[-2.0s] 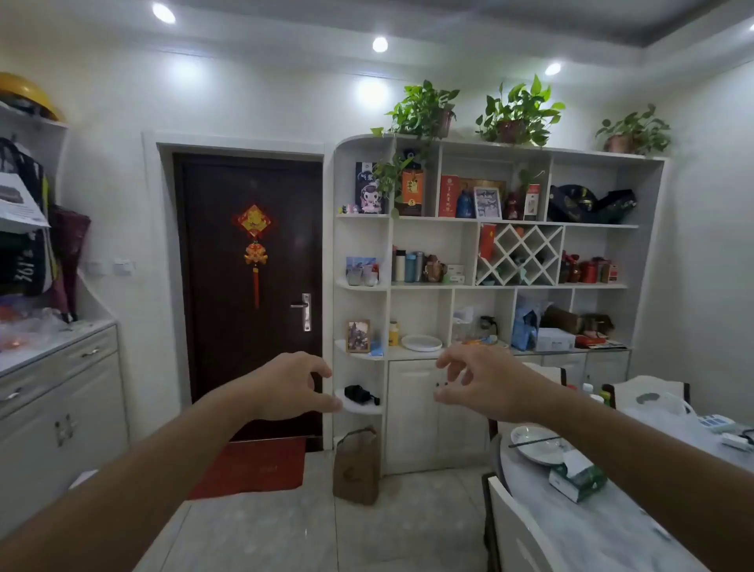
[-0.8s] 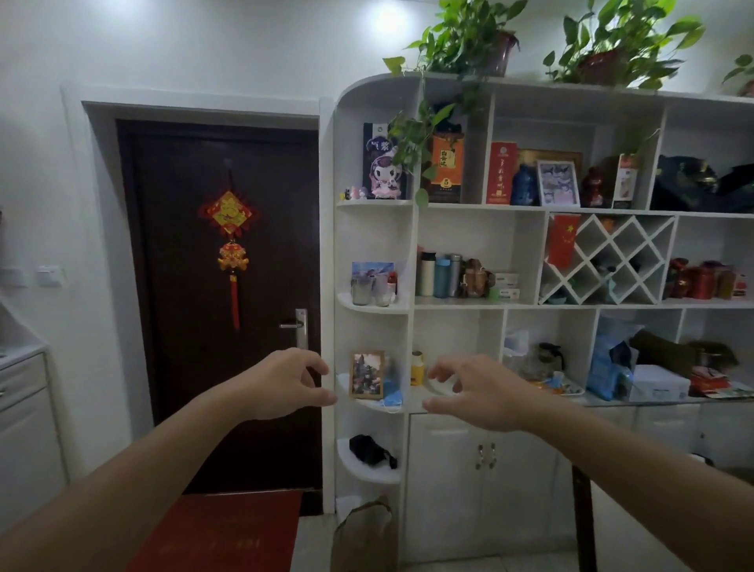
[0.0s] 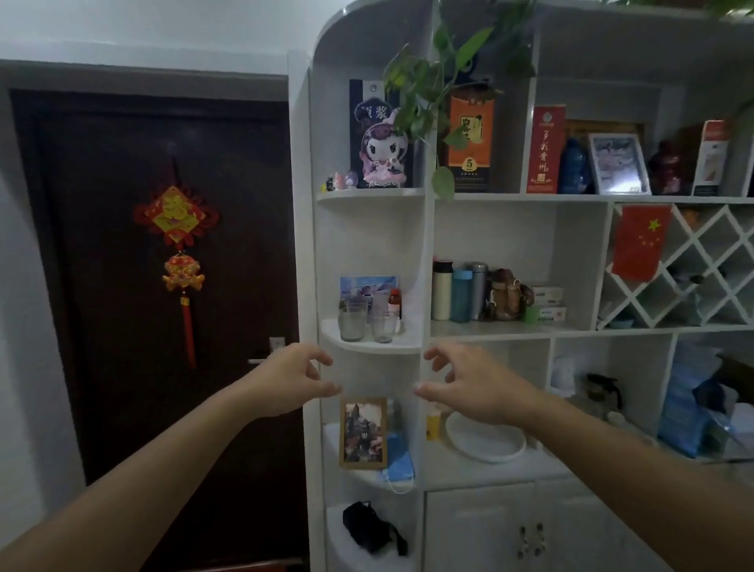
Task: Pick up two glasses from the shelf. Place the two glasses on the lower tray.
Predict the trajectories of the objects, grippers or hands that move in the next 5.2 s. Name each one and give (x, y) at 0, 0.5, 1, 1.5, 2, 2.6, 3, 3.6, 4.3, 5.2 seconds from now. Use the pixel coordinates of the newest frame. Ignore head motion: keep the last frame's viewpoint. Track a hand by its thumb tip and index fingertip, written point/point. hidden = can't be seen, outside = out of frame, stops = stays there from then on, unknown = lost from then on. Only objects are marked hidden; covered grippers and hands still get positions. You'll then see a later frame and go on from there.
frosted straight glass: (351, 324) (351, 324) (351, 324) (353, 320) (351, 317) (382, 327) (445, 334) (483, 370) (471, 401) (471, 410)
ribbed clear glass: (383, 327) (383, 327) (383, 327) (380, 322) (380, 323) (425, 333) (482, 346) (517, 374) (494, 404) (487, 415)
left hand: (343, 384)/(334, 360) (358, 340)/(345, 324) (364, 319)/(337, 304) (367, 318)/(343, 308) (364, 315)/(343, 306) (395, 330)/(379, 312) (457, 338)/(442, 322) (497, 373)/(479, 361) (481, 403)/(465, 395) (481, 413)/(468, 399)
right hand: (410, 381)/(420, 350) (391, 336)/(398, 316) (379, 322)/(390, 299) (371, 314)/(393, 298) (369, 315)/(389, 302) (415, 332)/(424, 309) (477, 343)/(481, 323) (519, 372)/(517, 355) (496, 405)/(496, 392) (492, 417)/(490, 403)

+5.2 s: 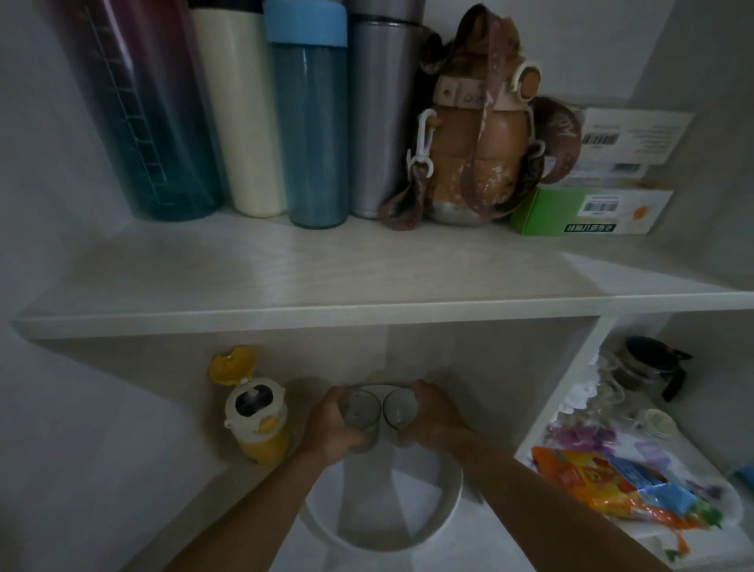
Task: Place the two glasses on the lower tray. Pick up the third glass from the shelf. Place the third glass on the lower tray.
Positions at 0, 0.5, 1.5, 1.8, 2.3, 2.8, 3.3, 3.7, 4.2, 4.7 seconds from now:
smooth clear glass: outside outside outside outside outside outside outside hidden outside (396, 506)
left hand: (375, 437)/(358, 395) (375, 445)/(331, 372) unknown
right hand: (401, 440)/(410, 395) (390, 444)/(422, 381) outside/(93, 487) unknown

